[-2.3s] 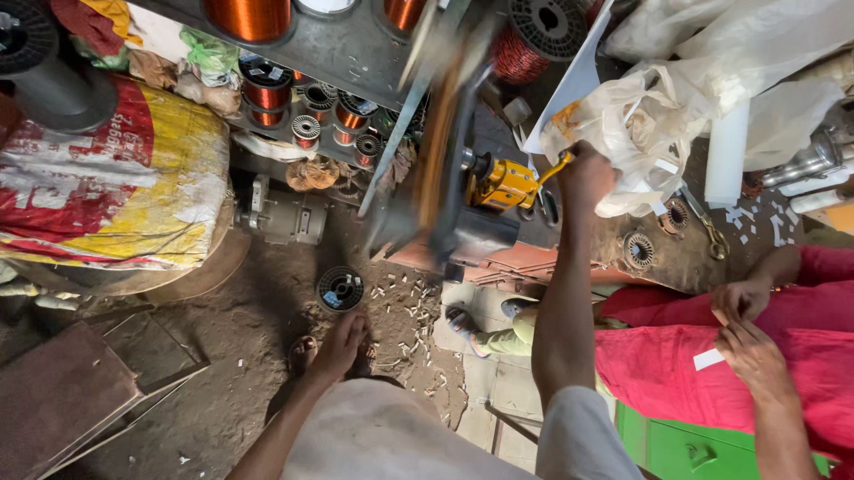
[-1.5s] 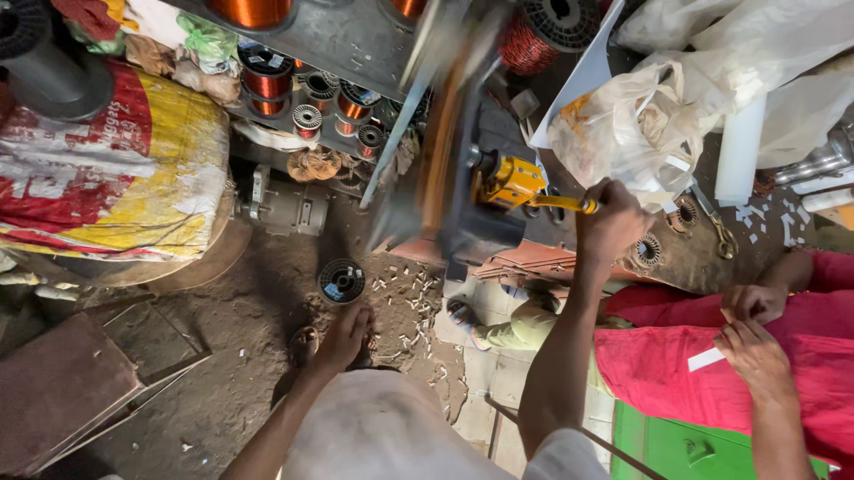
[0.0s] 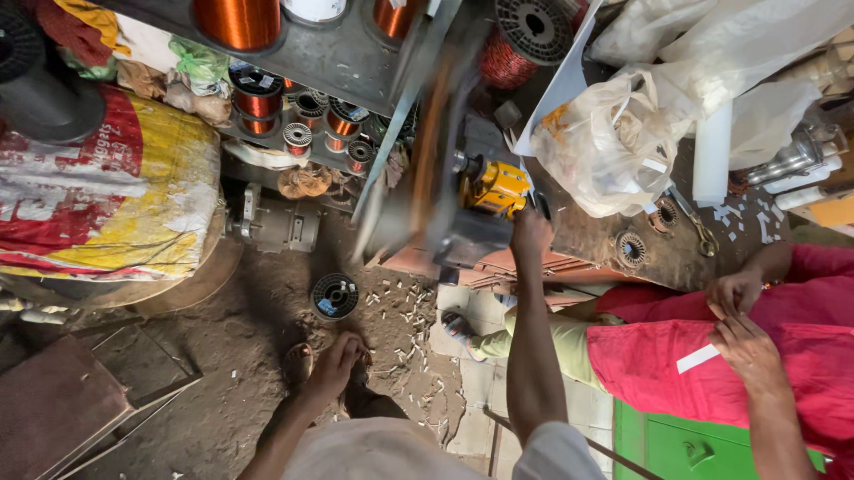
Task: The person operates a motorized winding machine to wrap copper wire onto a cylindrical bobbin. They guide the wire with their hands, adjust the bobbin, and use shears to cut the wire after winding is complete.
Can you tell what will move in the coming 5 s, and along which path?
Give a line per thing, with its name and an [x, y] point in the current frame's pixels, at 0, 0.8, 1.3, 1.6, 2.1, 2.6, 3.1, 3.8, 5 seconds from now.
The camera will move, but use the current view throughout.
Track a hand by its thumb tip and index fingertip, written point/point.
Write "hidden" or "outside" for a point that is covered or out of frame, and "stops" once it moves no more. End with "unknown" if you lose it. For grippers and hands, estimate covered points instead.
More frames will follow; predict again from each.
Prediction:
yellow crank handle: [520, 208] [532, 192] [541, 242] [547, 185] [522, 241] [539, 183] [534, 245] [522, 208] [545, 243]
two-bobbin winding arm with copper coil: [430, 149] [430, 151] [435, 157] [431, 170] [432, 157] [431, 165] [435, 161] [437, 143] [432, 163]
right hand: [518, 217]/[518, 215] [536, 184]/[532, 177] [563, 237]/[559, 246] [559, 169]/[564, 165] [530, 248]/[531, 253] [545, 175]/[547, 173] [550, 247]/[548, 254] [525, 233]/[521, 231] [569, 233]/[564, 250]

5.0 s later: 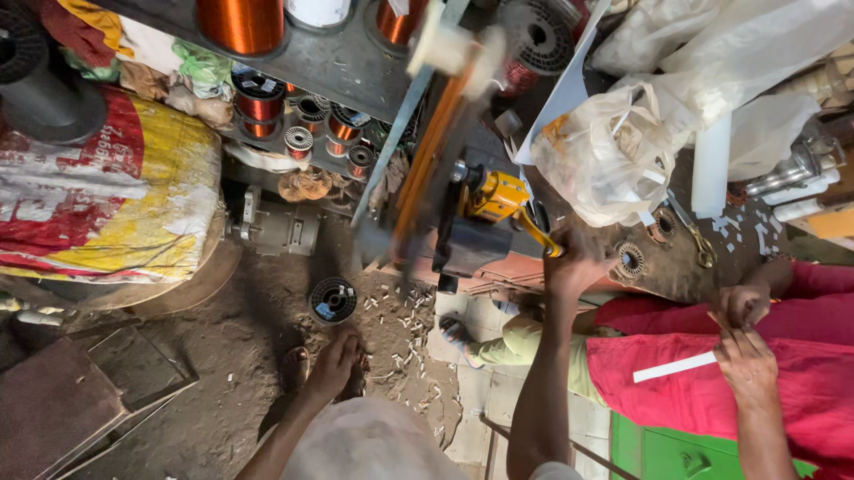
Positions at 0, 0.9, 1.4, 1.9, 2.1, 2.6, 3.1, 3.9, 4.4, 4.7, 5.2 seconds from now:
yellow crank handle: [540, 237] [526, 238] [535, 173] [524, 235] [547, 220] [524, 202] [536, 230] [516, 197] [544, 226] [542, 182] [515, 213]
two-bobbin winding arm with copper coil: [430, 157] [426, 159] [428, 160] [431, 143] [433, 153] [431, 152] [435, 164] [431, 136] [449, 169] [429, 158] [425, 132]
right hand: [564, 227]/[559, 244] [540, 244]/[540, 249] [541, 167]/[541, 164] [534, 243]/[534, 247] [577, 209]/[574, 223] [519, 197]/[524, 185] [557, 223]/[556, 240] [517, 208]/[516, 207] [576, 212]/[571, 225] [554, 168]/[556, 168] [518, 234]/[522, 237]

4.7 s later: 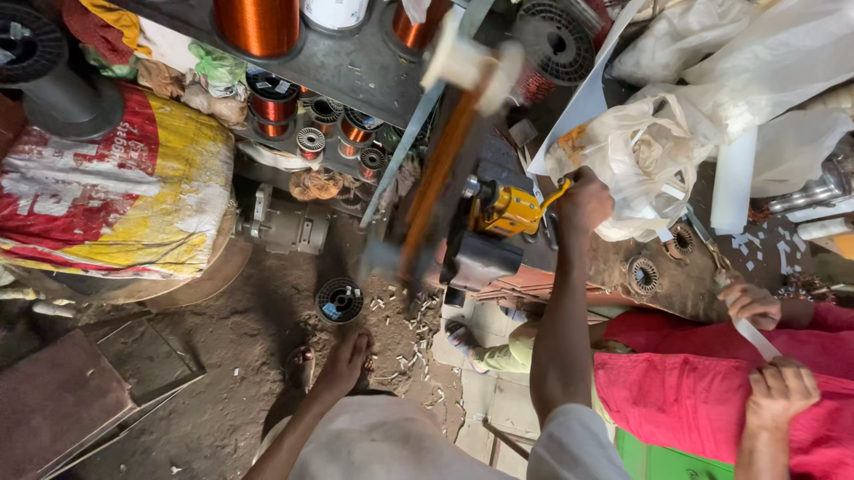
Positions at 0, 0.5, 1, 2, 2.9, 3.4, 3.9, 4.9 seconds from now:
yellow crank handle: [555, 195] [526, 226] [562, 197] [555, 193] [557, 228] [532, 210] [559, 229] [546, 250]
two-bobbin winding arm with copper coil: [440, 167] [437, 141] [439, 165] [438, 159] [435, 166] [449, 149] [447, 192] [457, 181]
right hand: [568, 180]/[570, 180] [528, 247]/[532, 250] [581, 176]/[578, 175] [574, 177]/[575, 174] [583, 215]/[584, 224] [527, 209]/[535, 211] [586, 218]/[586, 231] [567, 253]/[565, 261]

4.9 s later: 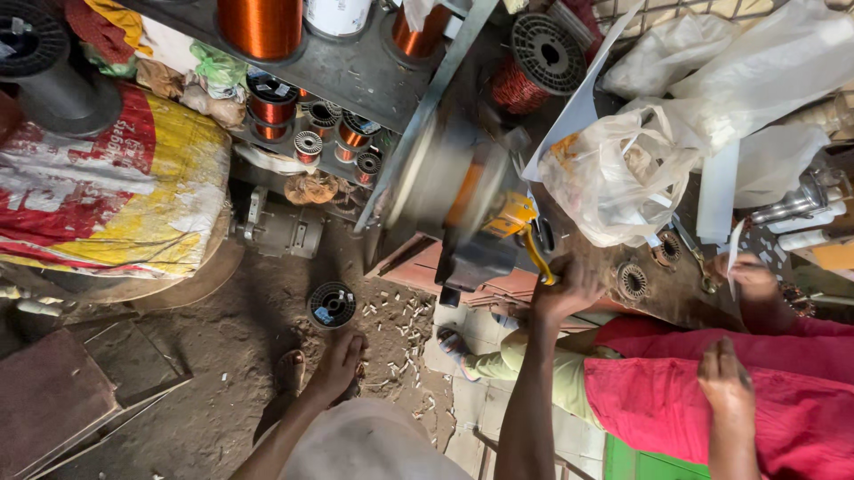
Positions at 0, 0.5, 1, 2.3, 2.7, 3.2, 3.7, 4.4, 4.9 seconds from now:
yellow crank handle: [538, 259] [544, 204] [519, 248] [519, 256] [552, 242] [533, 208] [520, 245] [548, 207] [522, 239]
two-bobbin winding arm with copper coil: [451, 189] [437, 182] [454, 167] [437, 171] [447, 172] [439, 174] [435, 168] [433, 181] [441, 172]
right hand: [558, 262]/[556, 270] [554, 190]/[555, 192] [528, 259]/[526, 261] [526, 268]/[526, 265] [588, 218]/[587, 240] [540, 200]/[538, 198] [521, 258]/[522, 253] [562, 187]/[562, 186] [513, 239]/[521, 241]

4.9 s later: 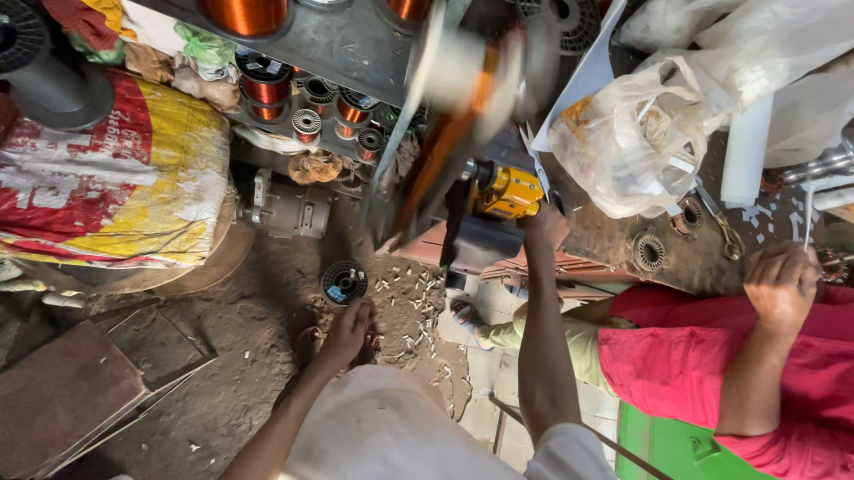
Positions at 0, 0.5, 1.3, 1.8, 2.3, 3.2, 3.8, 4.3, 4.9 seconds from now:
yellow crank handle: [534, 209] [531, 236] [565, 194] [556, 172] [537, 177] [530, 213] stops
two-bobbin winding arm with copper coil: [446, 140] [456, 172] [444, 133] [439, 175] [449, 151] [435, 157] [438, 176] stops
left hand: [367, 307]/[372, 311] [371, 307]/[375, 311] [373, 302]/[376, 306] [373, 298]/[378, 302] [373, 293]/[379, 297] [379, 292]/[383, 300] [380, 295]/[384, 301] [377, 317]/[378, 324] [407, 402]/[431, 380]
right hand: [524, 211]/[533, 211] [535, 247]/[537, 246] [580, 173]/[597, 196] [562, 154]/[575, 165] [536, 172]/[543, 170] [516, 219]/[528, 214] [525, 218]/[527, 208] [480, 262]/[480, 252] [422, 280]/[414, 272]

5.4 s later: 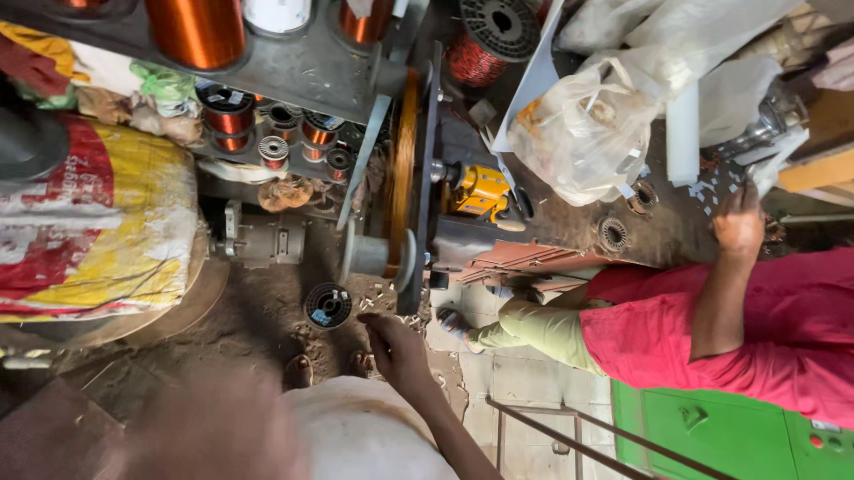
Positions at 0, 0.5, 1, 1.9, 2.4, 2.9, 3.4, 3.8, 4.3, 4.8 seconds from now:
two-bobbin winding arm with copper coil: [411, 173] [407, 166] [402, 164] [364, 188] [352, 200] [368, 185] [386, 168] [410, 158] [403, 155] [416, 136]
thin white string: hidden hidden hidden hidden hidden hidden [480, 48] [499, 57] [457, 83] [446, 110]
left hand: [384, 365]/[402, 329] [386, 225]/[390, 219] [385, 229]/[388, 224] [339, 259]/[340, 258] [331, 265]/[319, 254] unknown
right hand: [371, 330]/[362, 317] [357, 348]/[349, 327] [488, 236]/[491, 217] [453, 115]/[450, 106] [388, 54]/[388, 32] [379, 67]/[376, 56] [484, 79]/[472, 63] [498, 123]/[493, 103] [457, 162]/[446, 143] [445, 161]/[439, 148]

